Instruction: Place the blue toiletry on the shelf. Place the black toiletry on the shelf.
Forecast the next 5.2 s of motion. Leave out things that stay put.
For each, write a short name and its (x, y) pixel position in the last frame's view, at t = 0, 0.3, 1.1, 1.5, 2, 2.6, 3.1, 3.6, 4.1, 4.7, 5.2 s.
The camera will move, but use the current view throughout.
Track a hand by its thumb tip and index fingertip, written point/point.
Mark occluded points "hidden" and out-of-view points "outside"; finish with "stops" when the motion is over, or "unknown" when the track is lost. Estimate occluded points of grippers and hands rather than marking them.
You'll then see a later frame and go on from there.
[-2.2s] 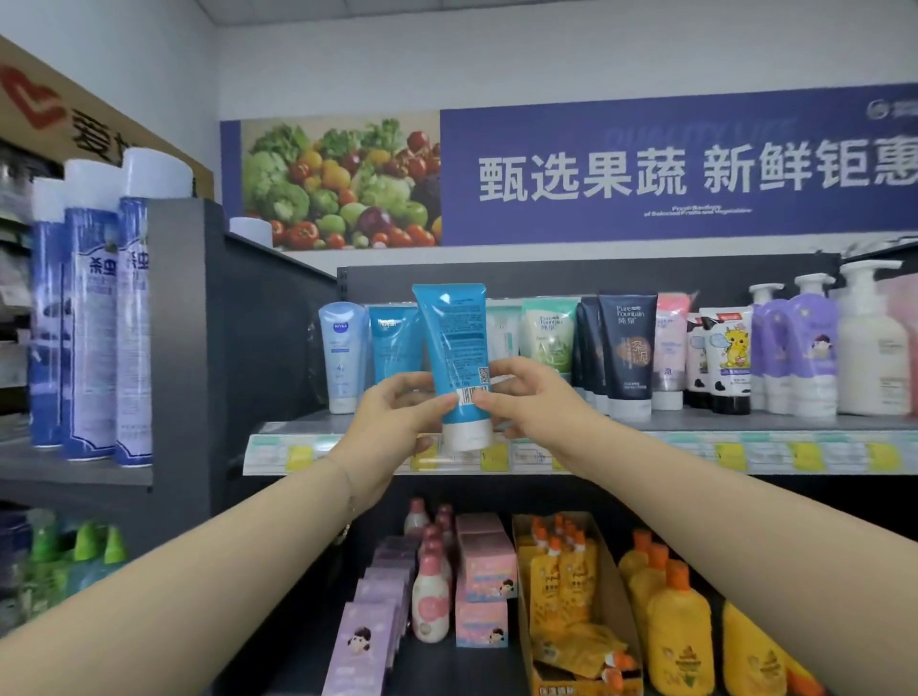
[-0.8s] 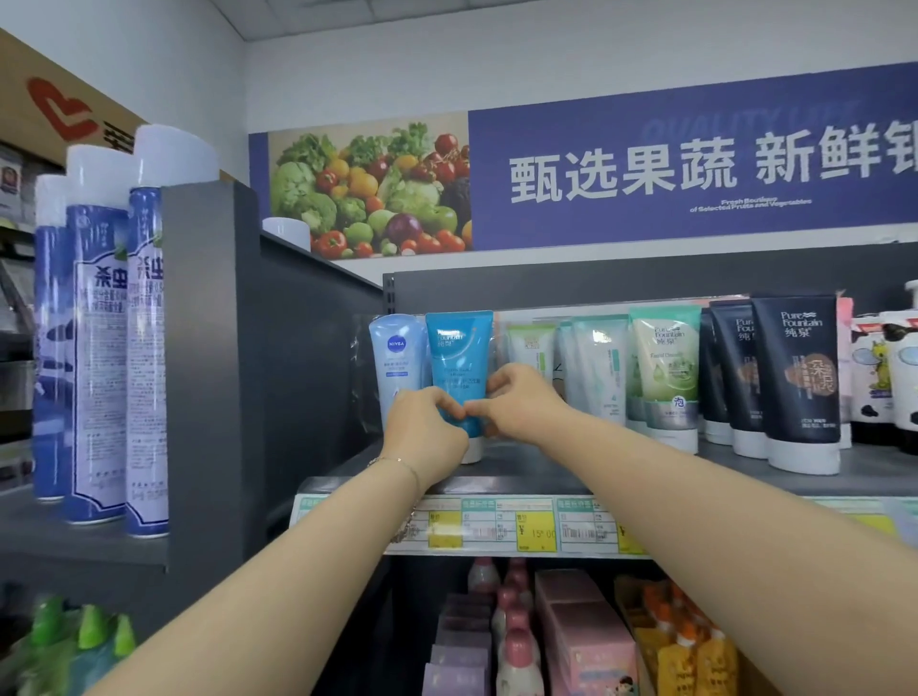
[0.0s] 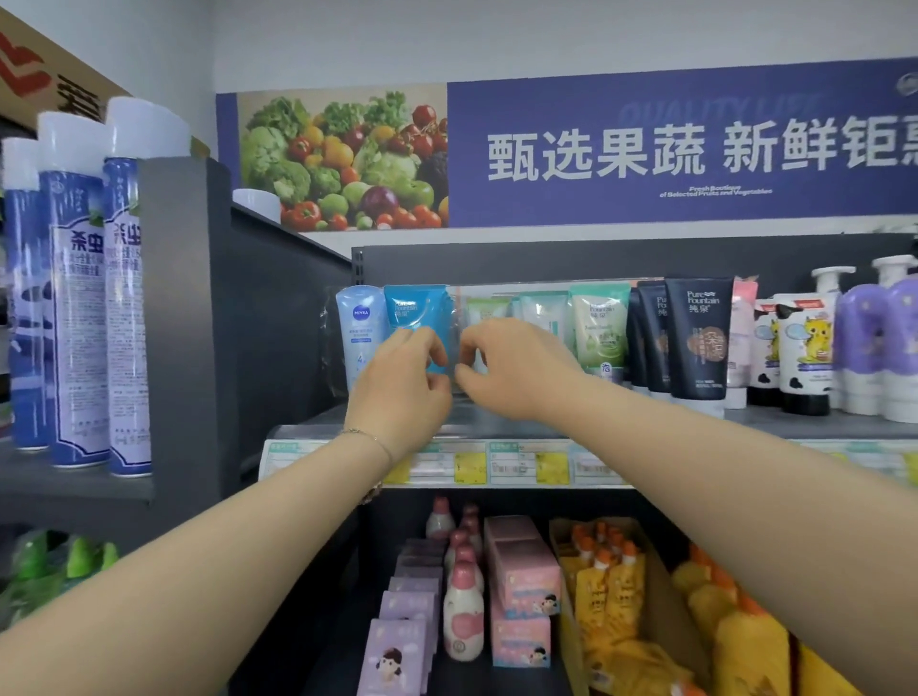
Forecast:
left hand: (431, 369)/(441, 358) (470, 416)/(470, 407) outside outside outside outside outside outside outside outside outside
right hand: (457, 359)/(465, 361) (493, 405)/(503, 405) outside outside outside outside outside outside outside outside outside

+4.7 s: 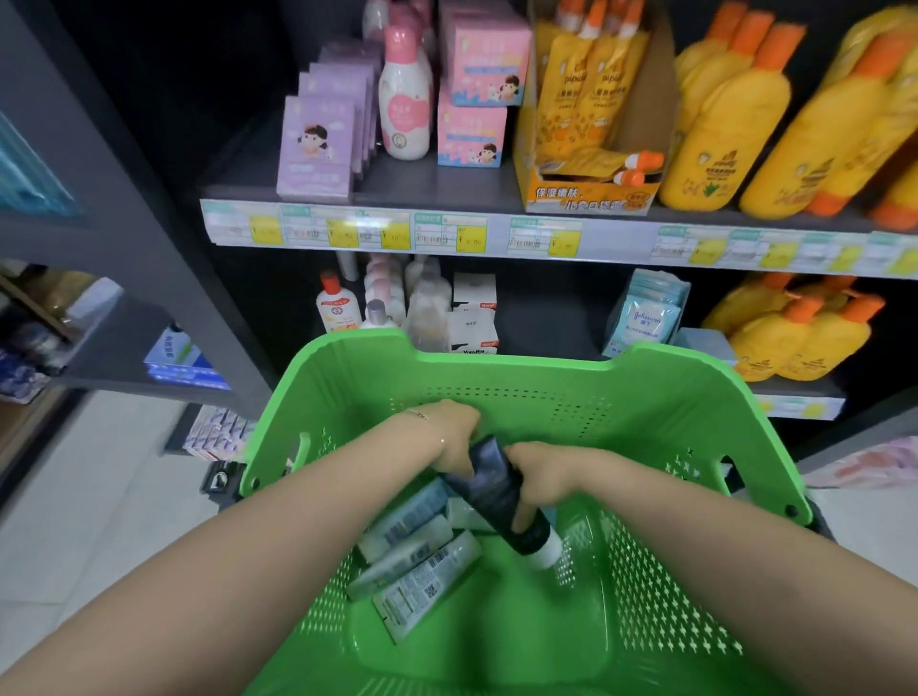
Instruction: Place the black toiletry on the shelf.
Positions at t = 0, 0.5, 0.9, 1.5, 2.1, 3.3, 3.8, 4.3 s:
black tube with white cap: (505, 501) (512, 453) (512, 382) (533, 139) outside hidden outside outside
left hand: (467, 471)/(468, 436) (485, 422)/(479, 408) (506, 336)/(477, 318) (592, 43)/(535, 70) outside unknown
right hand: (512, 531)/(494, 493) (520, 476)/(494, 441) (513, 403)/(495, 357) (506, 171)/(538, 120) outside unknown

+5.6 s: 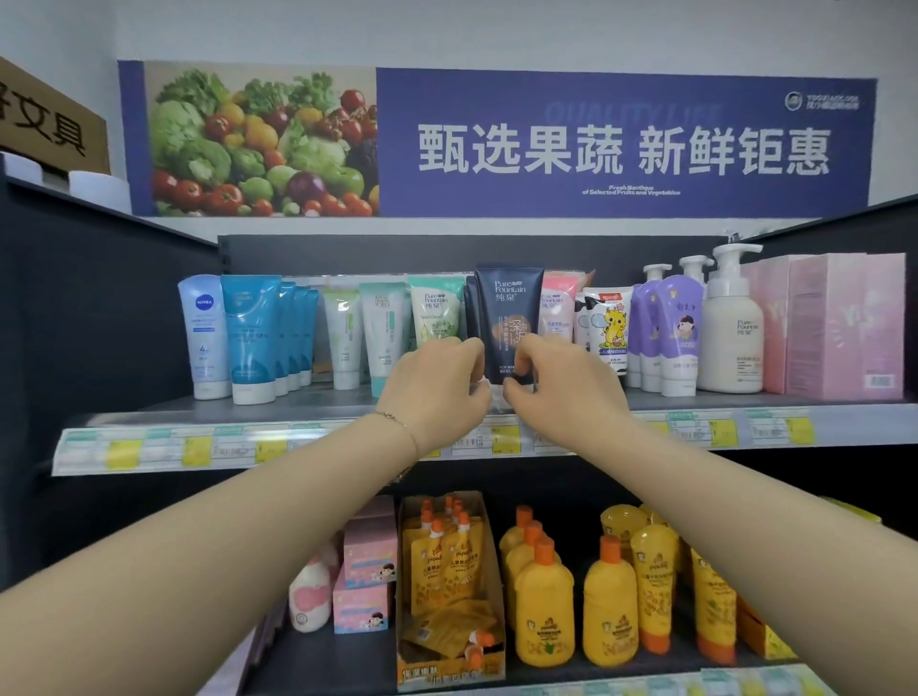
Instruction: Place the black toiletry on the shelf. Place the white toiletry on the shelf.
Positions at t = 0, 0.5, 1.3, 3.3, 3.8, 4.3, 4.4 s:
left hand: (487, 370)/(480, 369) (446, 483)/(435, 473) outside unknown
right hand: (504, 370)/(517, 367) (438, 475)/(455, 478) outside outside outside outside outside

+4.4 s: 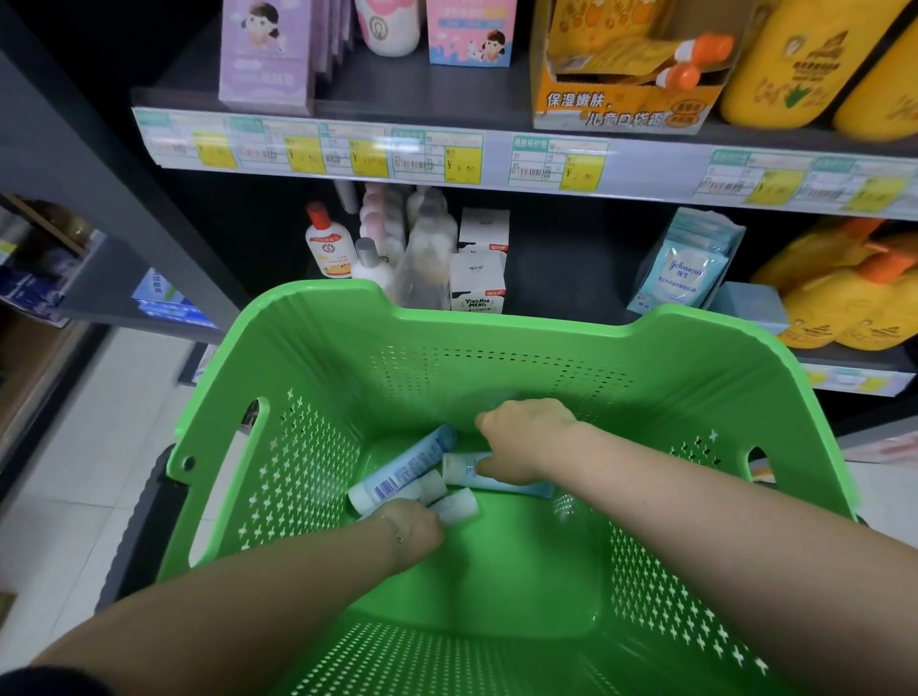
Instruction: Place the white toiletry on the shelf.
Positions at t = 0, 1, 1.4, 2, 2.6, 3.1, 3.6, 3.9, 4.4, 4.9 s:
white tube with light green end: (449, 511) (433, 451) (443, 405) (437, 309) outside outside hidden hidden hidden hidden
left hand: (407, 526)/(412, 526) (447, 435)/(464, 406) (460, 377)/(470, 354) (402, 286)/(396, 226) (396, 36)/outside outside unknown
right hand: (480, 449)/(491, 433) (485, 444)/(477, 406) (473, 434)/(473, 399) (451, 364)/(437, 324) (408, 58)/outside outside unknown

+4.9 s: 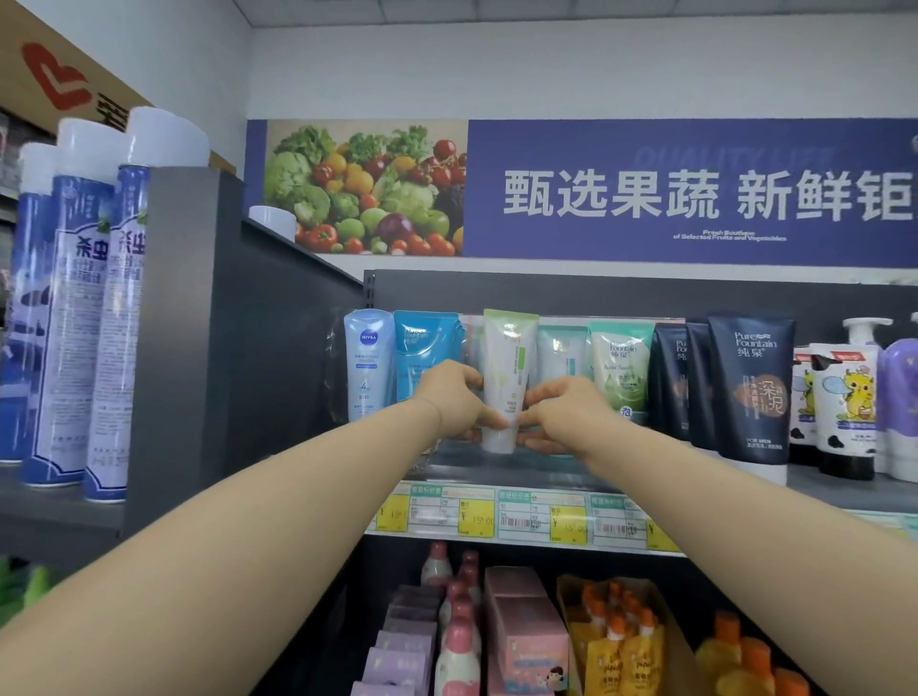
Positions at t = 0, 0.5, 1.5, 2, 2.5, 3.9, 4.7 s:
white tube with light green end: (506, 380) (499, 387) (489, 369) stops
left hand: (511, 426)/(496, 399) (506, 423)/(483, 407) (511, 424)/(518, 405) (527, 637)/(527, 612) outside unknown
right hand: (517, 422)/(518, 404) (502, 435)/(504, 424) (530, 412)/(538, 410) (562, 599)/(576, 581) outside outside outside

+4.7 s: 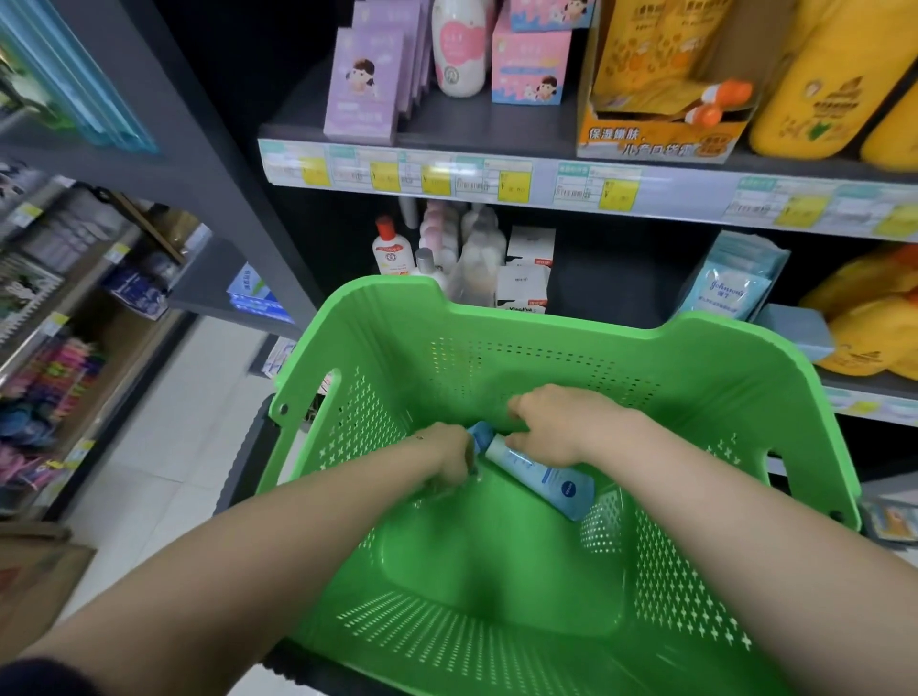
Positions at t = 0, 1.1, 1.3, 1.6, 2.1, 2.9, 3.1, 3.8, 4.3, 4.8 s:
white tube with light green end: (435, 489) (505, 358) (517, 317) (549, 200) outside hidden hidden hidden outside hidden
left hand: (452, 468)/(462, 465) (476, 258)/(474, 313) (477, 206)/(474, 282) (513, 215)/(519, 179) outside unknown
right hand: (505, 435)/(513, 416) (506, 410)/(495, 360) (511, 375)/(501, 322) (534, 283)/(518, 240) (578, 18)/outside unknown

